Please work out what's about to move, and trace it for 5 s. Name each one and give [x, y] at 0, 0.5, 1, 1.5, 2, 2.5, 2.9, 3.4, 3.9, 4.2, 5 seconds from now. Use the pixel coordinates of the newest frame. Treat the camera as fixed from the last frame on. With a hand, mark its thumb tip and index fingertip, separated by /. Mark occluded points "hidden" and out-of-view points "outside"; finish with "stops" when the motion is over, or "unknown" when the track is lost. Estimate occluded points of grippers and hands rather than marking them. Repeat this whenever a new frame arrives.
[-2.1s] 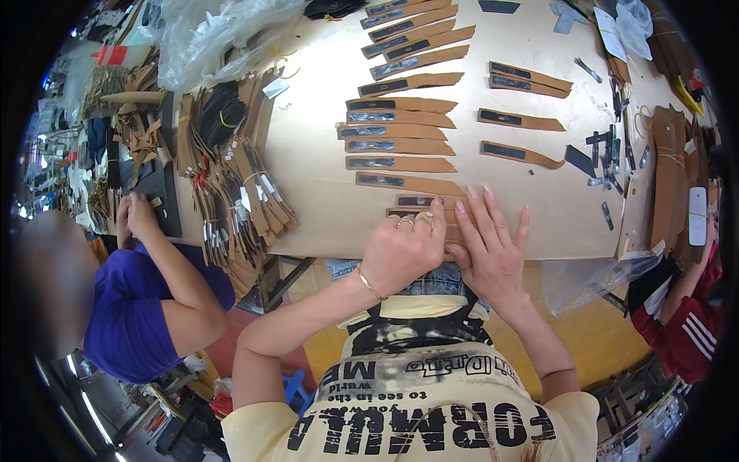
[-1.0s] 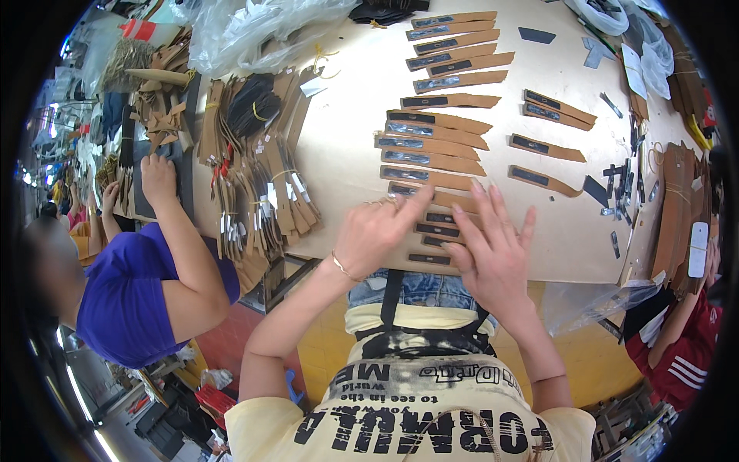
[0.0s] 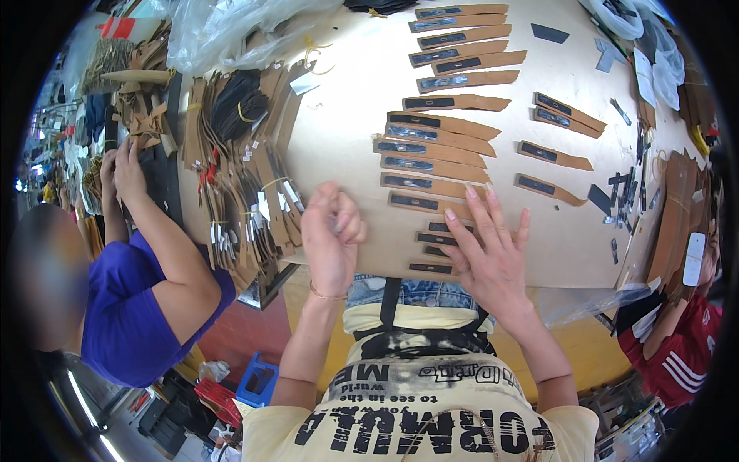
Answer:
left hand: [327, 190]/[340, 199] [404, 188]/[403, 179] [409, 205]/[422, 181] [410, 205]/[416, 176] [406, 200]/[418, 184] [403, 205]/[414, 186] [361, 170]/[366, 172] [415, 192]/[407, 179] [354, 161]/[346, 194] [411, 181]/[417, 153] [412, 179]/[418, 165]
right hand: [447, 248]/[446, 215] [452, 228]/[455, 202] [436, 225]/[444, 194] stops

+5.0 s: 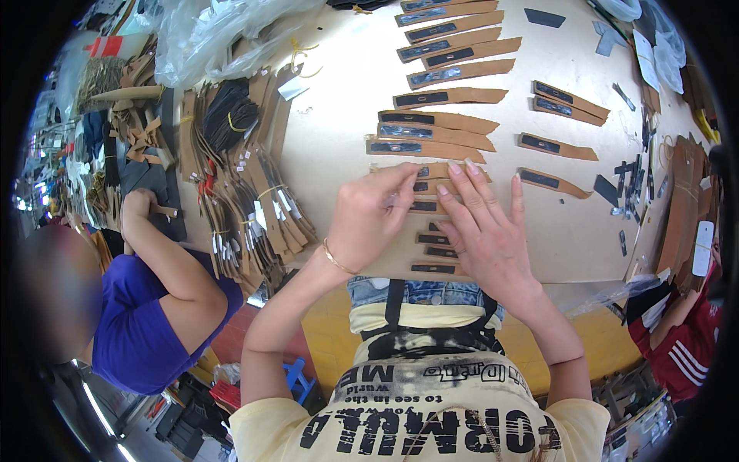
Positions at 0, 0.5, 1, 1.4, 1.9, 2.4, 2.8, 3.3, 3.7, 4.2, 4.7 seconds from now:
tan leather strip with black label: [426, 149] [426, 149] [426, 149] [426, 149] [426, 149] [426, 149] [402, 150] [433, 155] stops
left hand: [409, 178]/[415, 163] [291, 143]/[301, 181] [389, 176]/[406, 145] [391, 178]/[408, 148] [388, 169]/[405, 144] [396, 171]/[406, 148] [380, 157]/[378, 148] [338, 142]/[342, 137] [265, 120]/[273, 157] [348, 131]/[348, 120] [606, 241]/[610, 227]
right hand: [443, 228]/[441, 191] [446, 227]/[443, 194] [441, 199]/[441, 172] [441, 200]/[439, 172] [440, 200]/[438, 173] [441, 198]/[439, 170] [440, 195]/[443, 164] [435, 200]/[436, 161] [433, 198]/[437, 161] [426, 198]/[427, 155] [395, 180]/[407, 119]

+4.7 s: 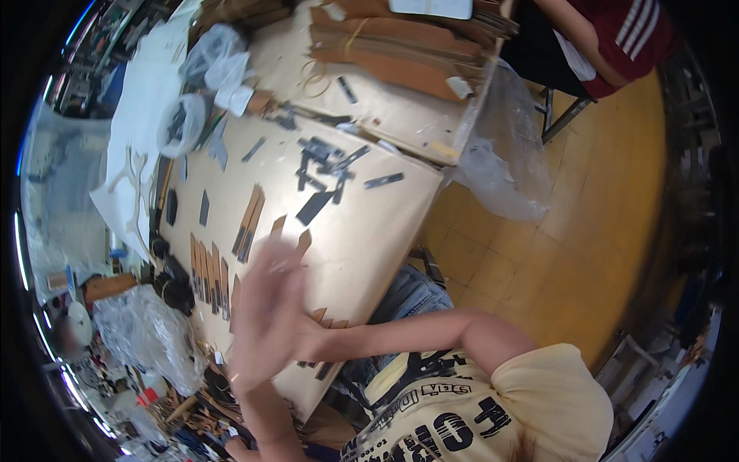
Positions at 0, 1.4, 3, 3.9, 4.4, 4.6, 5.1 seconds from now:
left hand: [299, 272]/[299, 255] [259, 348]/[244, 331] [252, 343]/[250, 339] [235, 315]/[226, 311] [254, 308]/[242, 293] [252, 307]/[241, 294] [244, 303]/[235, 294]
right hand: [264, 358]/[246, 327] [285, 345]/[263, 316] [294, 333]/[268, 315] [263, 308]/[240, 283] [268, 310]/[247, 282] stops

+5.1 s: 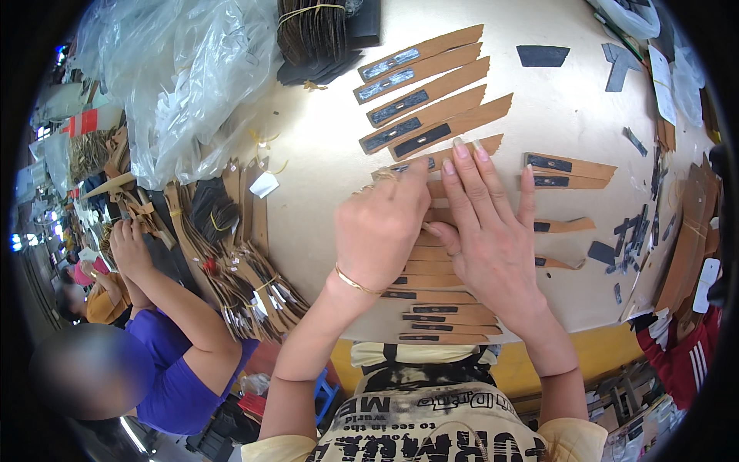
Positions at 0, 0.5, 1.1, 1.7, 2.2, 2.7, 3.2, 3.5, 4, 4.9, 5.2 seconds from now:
left hand: [417, 177]/[425, 158] [248, 185]/[261, 208] [402, 89]/[397, 79] [394, 104]/[396, 78] [396, 95]/[399, 77] [390, 83]/[389, 78] [409, 84]/[393, 68] [399, 73]/[391, 69] [308, 72]/[312, 105] [405, 78]/[402, 70] [404, 64]/[403, 62]
right hand: [431, 224]/[447, 164] [431, 223]/[445, 164] [426, 118]/[432, 66] [421, 116]/[425, 64] [418, 113]/[424, 62] [420, 111]/[424, 61] [422, 112]/[426, 62] [425, 111]/[429, 61] [422, 115]/[426, 64] [421, 110]/[429, 56] unknown

